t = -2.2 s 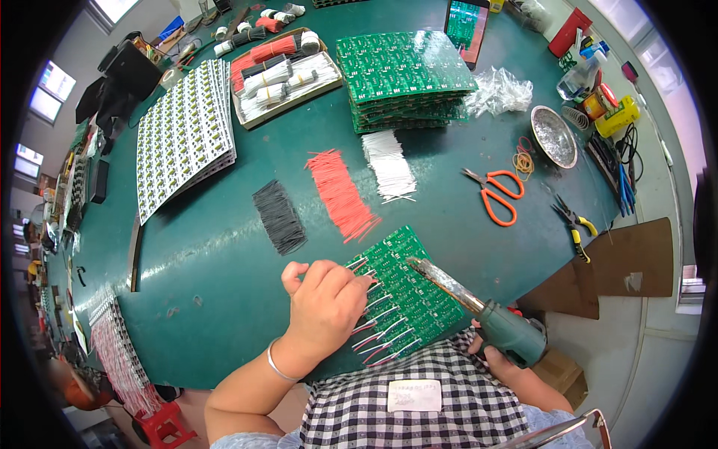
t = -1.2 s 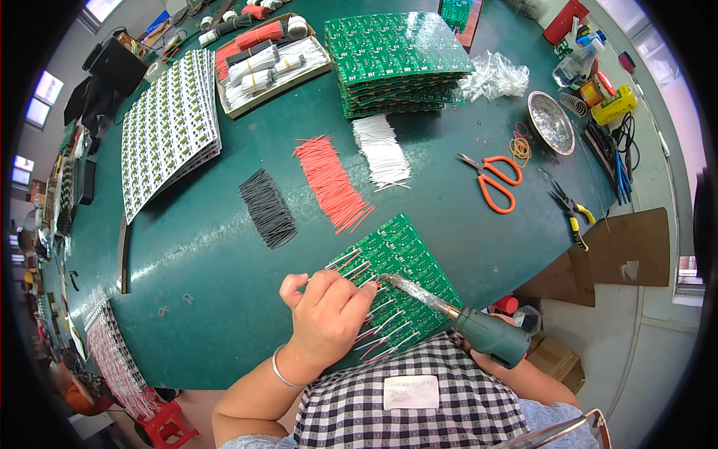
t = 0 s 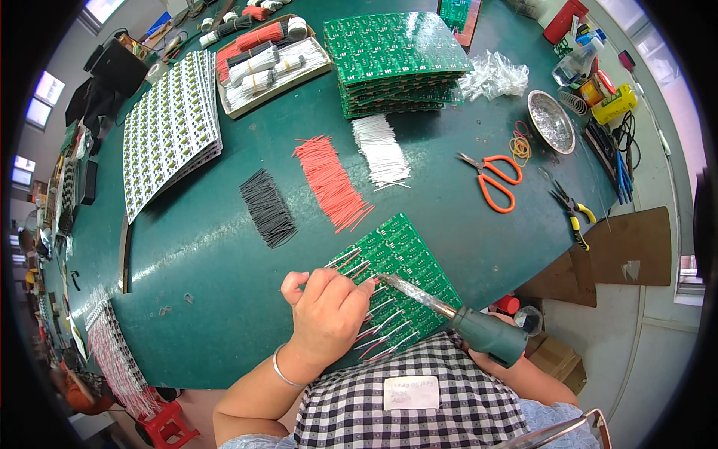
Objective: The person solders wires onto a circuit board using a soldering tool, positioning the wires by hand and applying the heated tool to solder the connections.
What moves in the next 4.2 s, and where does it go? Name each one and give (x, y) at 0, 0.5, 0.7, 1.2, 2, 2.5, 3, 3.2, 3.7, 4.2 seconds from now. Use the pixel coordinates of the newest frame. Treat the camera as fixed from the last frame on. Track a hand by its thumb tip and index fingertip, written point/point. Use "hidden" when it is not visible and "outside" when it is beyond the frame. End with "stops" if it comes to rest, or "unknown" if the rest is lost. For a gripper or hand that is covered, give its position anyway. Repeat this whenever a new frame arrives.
green soldering gun: (475, 327) (582, 245) (621, 204) (573, 276) (486, 338) (481, 337) (485, 337) (482, 338) (497, 326) (498, 332)
small bunch of red wires: (374, 282) (371, 282) (372, 283) (358, 288) (383, 294) (383, 294) (383, 293) (383, 293) (382, 292) (384, 298)
left hand: (364, 290)/(366, 288) (358, 291)/(365, 288) (358, 291)/(365, 286) (343, 296)/(350, 291) (374, 304)/(377, 298) unknown
right hand: (465, 349)/(461, 332) (562, 270)/(565, 243) (597, 207)/(601, 192) (560, 314)/(554, 271) (474, 357)/(478, 332) (468, 361)/(475, 330) (474, 361)/(478, 330) (469, 357)/(477, 328) (474, 347)/(476, 330) (475, 353)/(485, 329)

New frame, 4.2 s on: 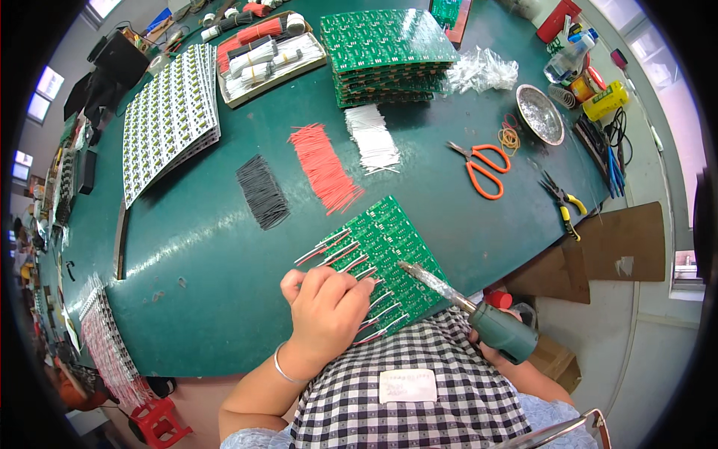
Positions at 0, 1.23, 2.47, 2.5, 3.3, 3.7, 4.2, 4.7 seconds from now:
green soldering gun: (489, 321) (487, 329) (482, 338) (481, 338) (507, 310) (507, 306) (507, 314) (502, 347)
small bunch of red wires: (374, 281) (380, 287) (387, 298) (387, 298) hidden hidden hidden hidden
left hand: (365, 290)/(368, 286) (369, 296)/(374, 294) (376, 303)/(380, 301) (376, 303)/(380, 301) (376, 301)/(380, 300) (322, 173)/(321, 166) (316, 161)/(314, 158) (372, 318)/(387, 311)
right hand: (466, 342)/(477, 318) (469, 343)/(473, 325) (470, 357)/(475, 338) (470, 357)/(474, 338) (493, 331)/(483, 306) (495, 327)/(487, 303) (487, 335)/(483, 319) (484, 362)/(491, 340)

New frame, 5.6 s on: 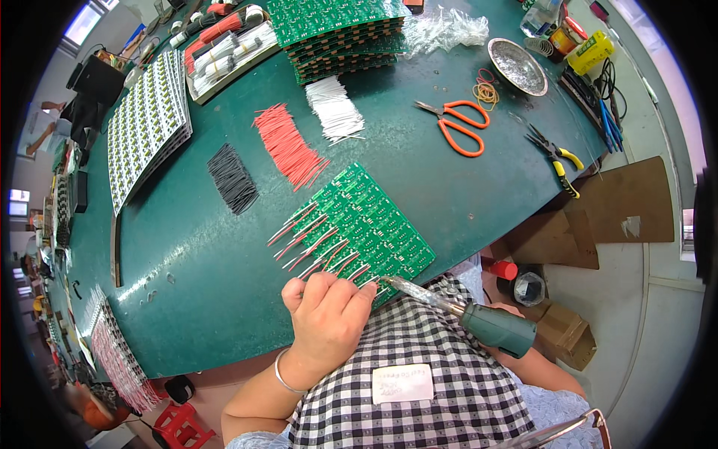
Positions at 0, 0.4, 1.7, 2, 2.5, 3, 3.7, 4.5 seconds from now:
green soldering gun: (480, 321) (491, 315) (486, 327) (484, 327) (502, 313) (505, 311) (523, 235) (520, 242)
left hand: (364, 297)/(369, 287) (364, 296)/(369, 286) (374, 306)/(380, 297) (370, 305)/(381, 299) (370, 302)/(381, 298) (362, 311)/(369, 305) (272, 129)/(268, 129) (338, 123)/(337, 117)
right hand: (472, 344)/(474, 314) (475, 341)/(478, 315) (478, 348)/(481, 320) (478, 348)/(480, 324) (483, 337)/(488, 317) (484, 333)/(487, 313) (513, 262)/(502, 234) (507, 269)/(497, 241)

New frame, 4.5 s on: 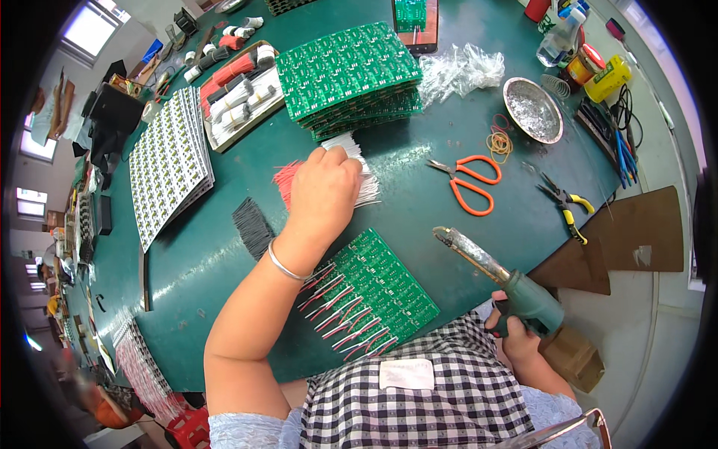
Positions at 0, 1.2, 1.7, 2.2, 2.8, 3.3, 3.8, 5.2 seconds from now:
green soldering gun: (522, 294) (531, 269) (479, 246) (485, 238) (481, 299) (466, 303) (475, 303) (468, 312)
small bunch of white wires: hidden (357, 185) (397, 272) (378, 269) (355, 258) (358, 257) (356, 255) (365, 265)
left hand: (355, 179)/(354, 173) (342, 195)/(354, 183) (393, 282)/(402, 275) (365, 277)/(376, 265) (341, 268)/(346, 260) (344, 266)/(349, 261) (345, 267)/(349, 256) (351, 275)/(357, 268)
right hand: (507, 320)/(501, 292) (521, 296)/(516, 265) (477, 281)/(464, 236) (481, 285)/(451, 241) (468, 321)/(461, 303) (461, 329)/(457, 293) (461, 330)/(459, 300) (468, 327)/(461, 316)

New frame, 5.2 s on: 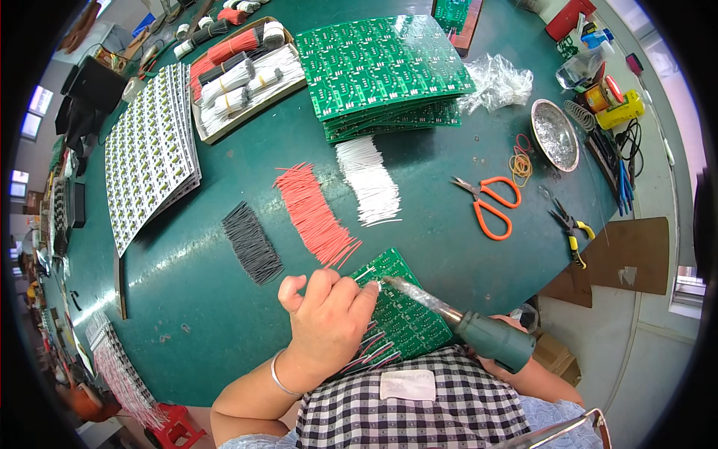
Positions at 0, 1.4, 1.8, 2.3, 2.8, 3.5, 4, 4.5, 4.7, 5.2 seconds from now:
green soldering gun: (477, 332) (480, 339) (494, 333) (488, 344) (482, 346) (493, 350) (484, 352) (493, 351) (493, 354) (487, 359)
small bunch of white wires: (378, 286) hidden (385, 297) (393, 307) (392, 308) (400, 316) (399, 318) (398, 316) (403, 323) (407, 327)
right hand: (477, 347)/(470, 337) (473, 360)/(478, 332) (478, 355)/(476, 342) (478, 365)/(476, 351) (478, 364)/(477, 349) (483, 371)/(483, 358) (477, 373)/(480, 356) (480, 374)/(479, 358) (481, 377)/(481, 362) (480, 380)/(484, 361)

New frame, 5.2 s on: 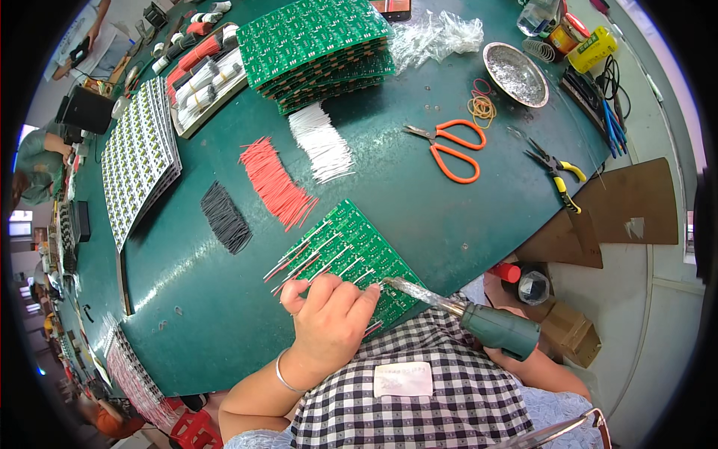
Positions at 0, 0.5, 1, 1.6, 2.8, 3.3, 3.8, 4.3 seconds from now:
green soldering gun: (481, 322) (494, 318) (493, 328) (486, 331) (493, 337) (514, 320) (526, 301) (531, 284)
small bunch of white wires: (379, 286) (378, 286) (387, 296) (387, 296) (397, 304) (397, 304) hidden hidden
left hand: (363, 301)/(371, 291) (362, 297)/(372, 291) (371, 311)/(379, 300) (373, 310)/(380, 300) (382, 316)/(390, 314) (383, 314)/(391, 312) (345, 322)/(352, 318) (315, 132)/(310, 131)
right hand: (477, 347)/(477, 324) (481, 344)/(477, 329) (483, 352)/(481, 337) (480, 353)/(480, 334) (486, 357)/(489, 338) (495, 344)/(494, 326) (515, 325)/(503, 302) (528, 311)/(513, 283)

